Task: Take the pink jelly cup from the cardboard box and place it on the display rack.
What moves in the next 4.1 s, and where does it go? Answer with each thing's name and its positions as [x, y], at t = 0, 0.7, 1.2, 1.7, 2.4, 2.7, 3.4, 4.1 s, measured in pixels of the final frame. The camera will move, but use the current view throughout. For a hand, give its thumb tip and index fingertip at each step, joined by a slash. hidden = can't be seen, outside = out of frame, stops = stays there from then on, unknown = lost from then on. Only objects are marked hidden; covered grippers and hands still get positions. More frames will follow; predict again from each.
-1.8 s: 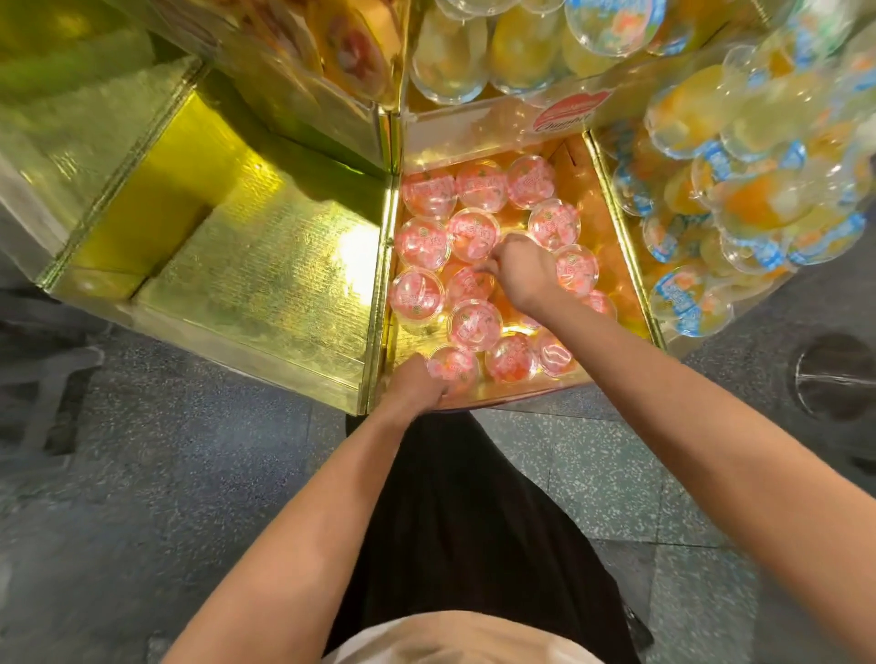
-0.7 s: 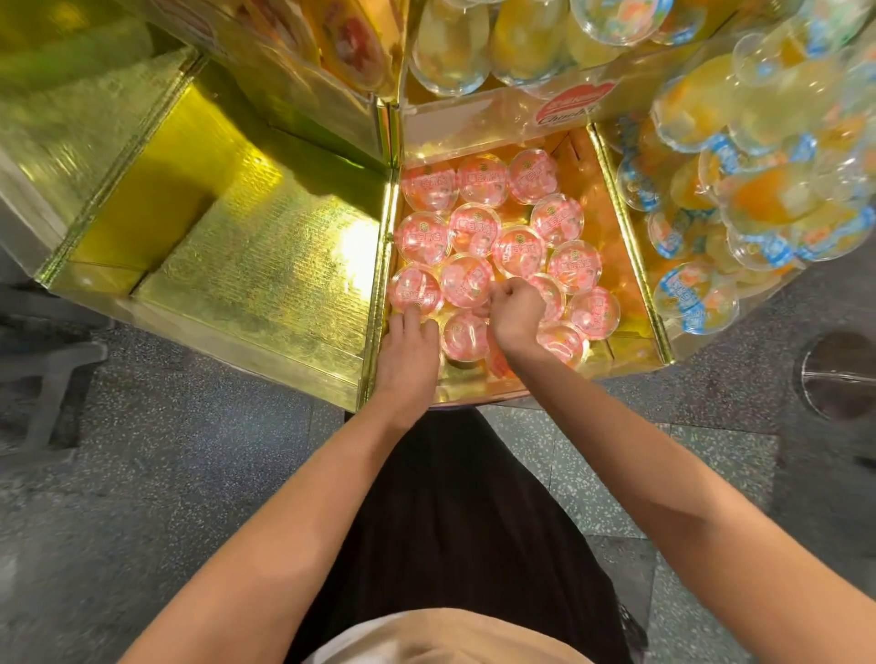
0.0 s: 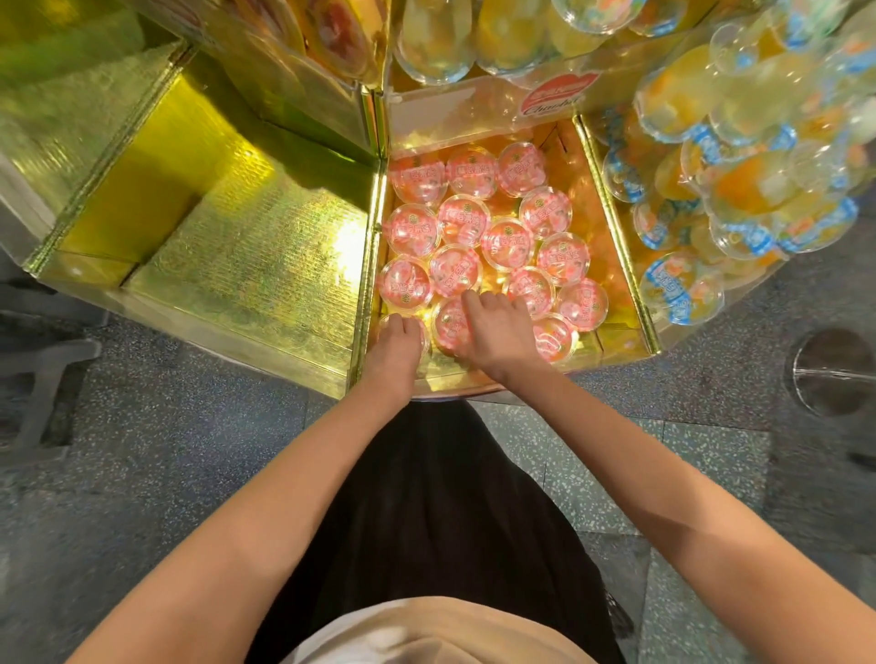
left hand: [396, 370]/[409, 330] [401, 366]/[411, 347] outside/[21, 399] outside outside outside outside outside
right hand: [456, 341]/[467, 296] [452, 330]/[448, 311] [60, 337]/[69, 319] outside outside outside outside outside

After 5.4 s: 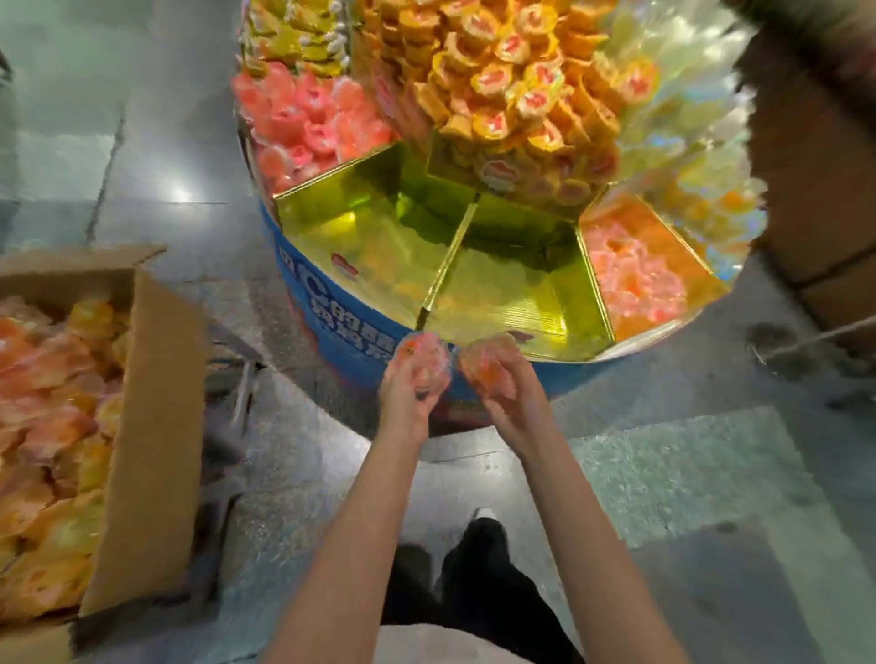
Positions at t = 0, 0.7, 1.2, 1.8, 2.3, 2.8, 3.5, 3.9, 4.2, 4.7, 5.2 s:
pink jelly cup: [424, 363] [596, 338] [587, 303] [597, 293] [606, 287] [609, 295] [607, 309] [612, 311] [606, 301] [613, 306] [610, 291]
pink jelly cup: [485, 367] [690, 328] [642, 302] [635, 322] stops
left hand: [432, 351]/[421, 343] [634, 330]/[612, 323] [621, 289]/[594, 289] [629, 278]/[610, 271] [637, 274]/[620, 265] [639, 282]/[621, 273] [635, 294]/[616, 292] [639, 294]/[617, 294] [633, 285]/[607, 285] [637, 292]/[622, 289] [637, 279]/[616, 281]
right hand: [491, 348]/[486, 344] [696, 309]/[695, 321] [631, 320]/[644, 304] [643, 334]/[626, 311] [636, 332]/[634, 304] [641, 326]/[647, 327] [623, 294]/[625, 275] [632, 299]/[624, 278] [636, 294]/[657, 296] [625, 282]/[631, 278] [639, 275]/[641, 282]

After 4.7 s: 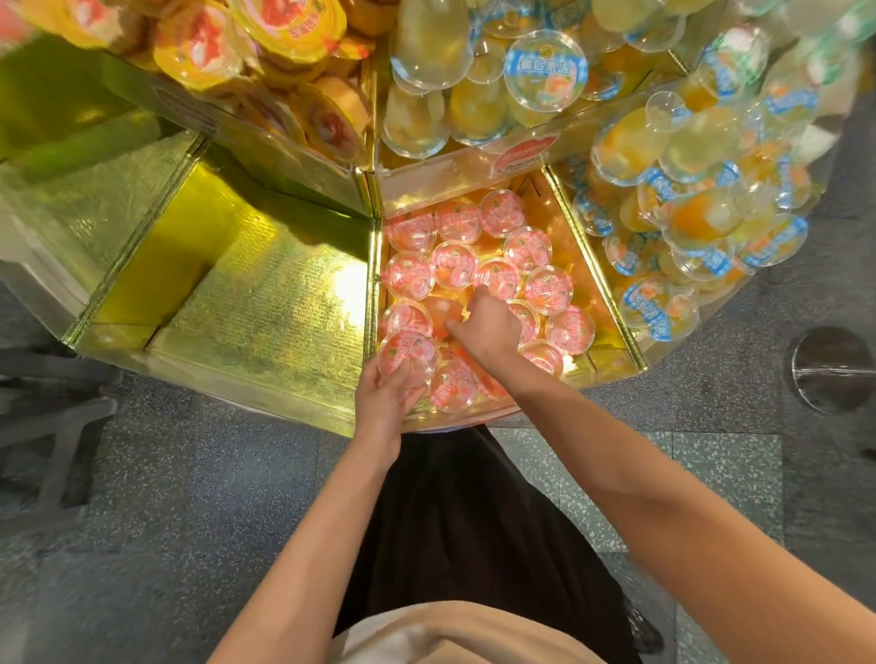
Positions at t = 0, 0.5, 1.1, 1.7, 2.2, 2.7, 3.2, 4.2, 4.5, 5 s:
pink jelly cup: [407, 357] [399, 336] [416, 229] [426, 220] stops
pink jelly cup: [446, 314] [452, 305] [507, 203] [500, 198] stops
left hand: [412, 362]/[402, 345] [406, 346]/[386, 333] [433, 235]/[405, 232] [422, 229]/[426, 237] [430, 349]/[429, 321] [474, 397]/[467, 351] [516, 387]/[481, 345] [548, 362]/[534, 367] [491, 369]/[486, 342] [463, 400]/[477, 365]
right hand: [450, 315]/[474, 305] [462, 315]/[468, 324] [518, 227]/[523, 230] [480, 327]/[480, 314] [491, 315]/[482, 321] [502, 323]/[498, 318] [517, 376]/[560, 338] [534, 295]/[561, 231] [528, 245]/[555, 208] [503, 249]/[544, 193]

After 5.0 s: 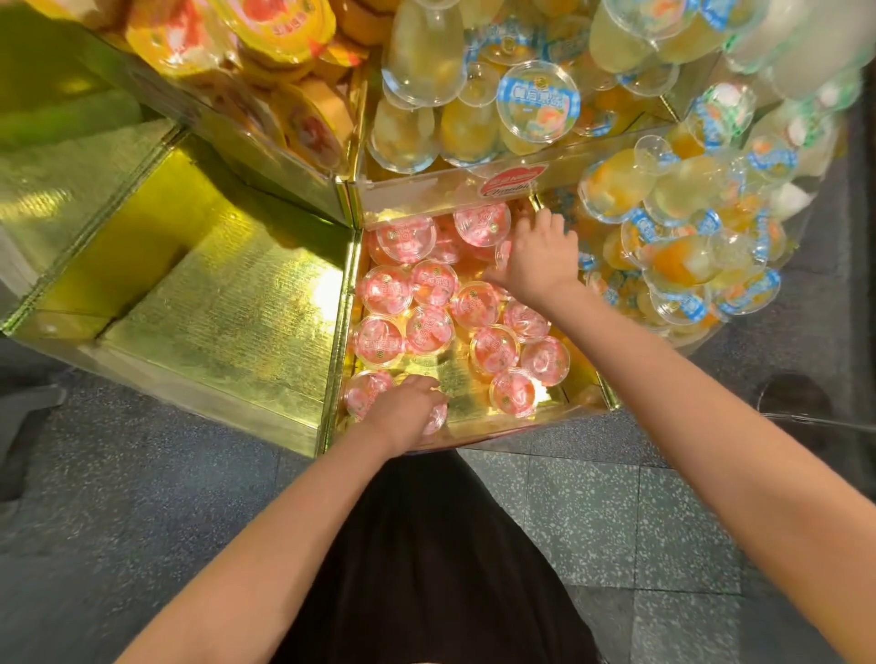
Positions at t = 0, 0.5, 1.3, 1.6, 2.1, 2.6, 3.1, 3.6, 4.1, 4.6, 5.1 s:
left hand: [429, 424]/[448, 389] [422, 412]/[435, 388] [423, 415]/[417, 378] [436, 415]/[415, 377] [426, 423]/[414, 396] [409, 418]/[411, 404] [101, 464]/[124, 434] outside outside outside outside
right hand: [483, 274]/[529, 222] [474, 317]/[497, 274] [476, 409]/[460, 368] [476, 388]/[453, 354] [458, 413]/[453, 364] [447, 353]/[431, 343] [99, 377]/[108, 354] outside outside outside outside

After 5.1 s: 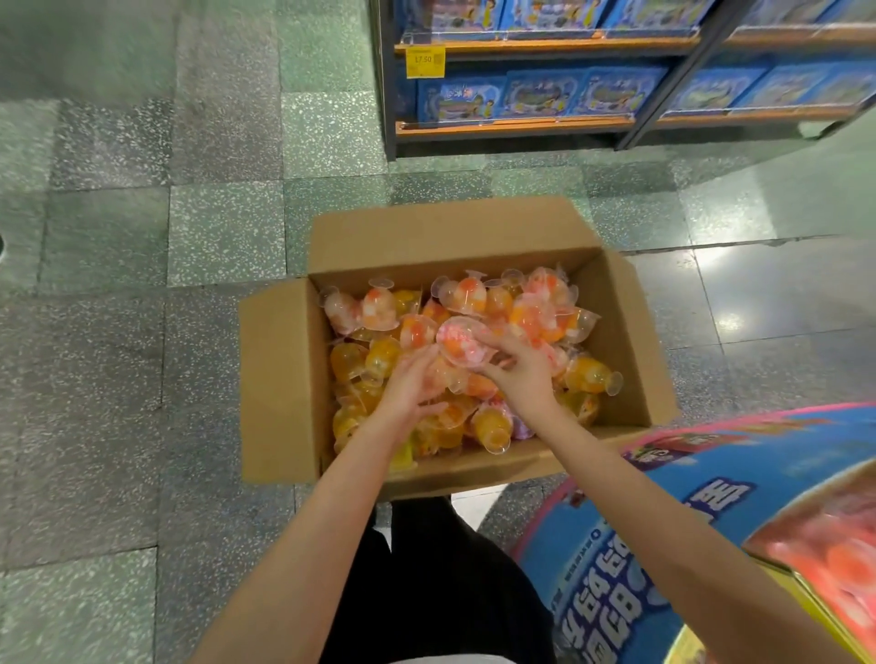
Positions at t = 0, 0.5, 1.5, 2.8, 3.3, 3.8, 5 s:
pink jelly cup: [464, 342] [451, 354] [512, 361] outside outside outside outside
pink jelly cup: [534, 319] [534, 319] [563, 379] outside outside outside outside
left hand: [439, 344]/[434, 347] [448, 346]/[441, 345] [513, 349]/[492, 343] outside outside outside outside
right hand: [471, 365]/[477, 338] [542, 296]/[567, 311] [570, 356]/[612, 362] outside outside outside outside

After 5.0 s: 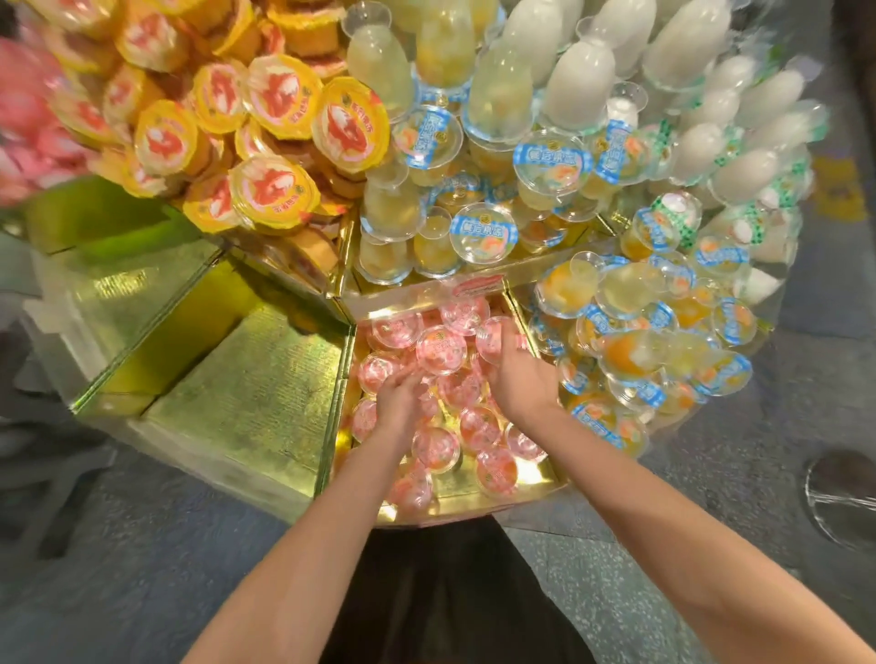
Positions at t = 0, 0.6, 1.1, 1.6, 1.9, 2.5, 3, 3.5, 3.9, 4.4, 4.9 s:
pink jelly cup: [497, 340] [487, 357] hidden hidden hidden hidden hidden hidden hidden hidden hidden
left hand: [421, 376]/[416, 368] [307, 437]/[312, 429] outside/[21, 558] outside outside outside outside outside outside outside outside
right hand: [501, 365]/[511, 313] [327, 374]/[321, 370] outside/[0, 489] outside outside outside outside outside outside outside outside

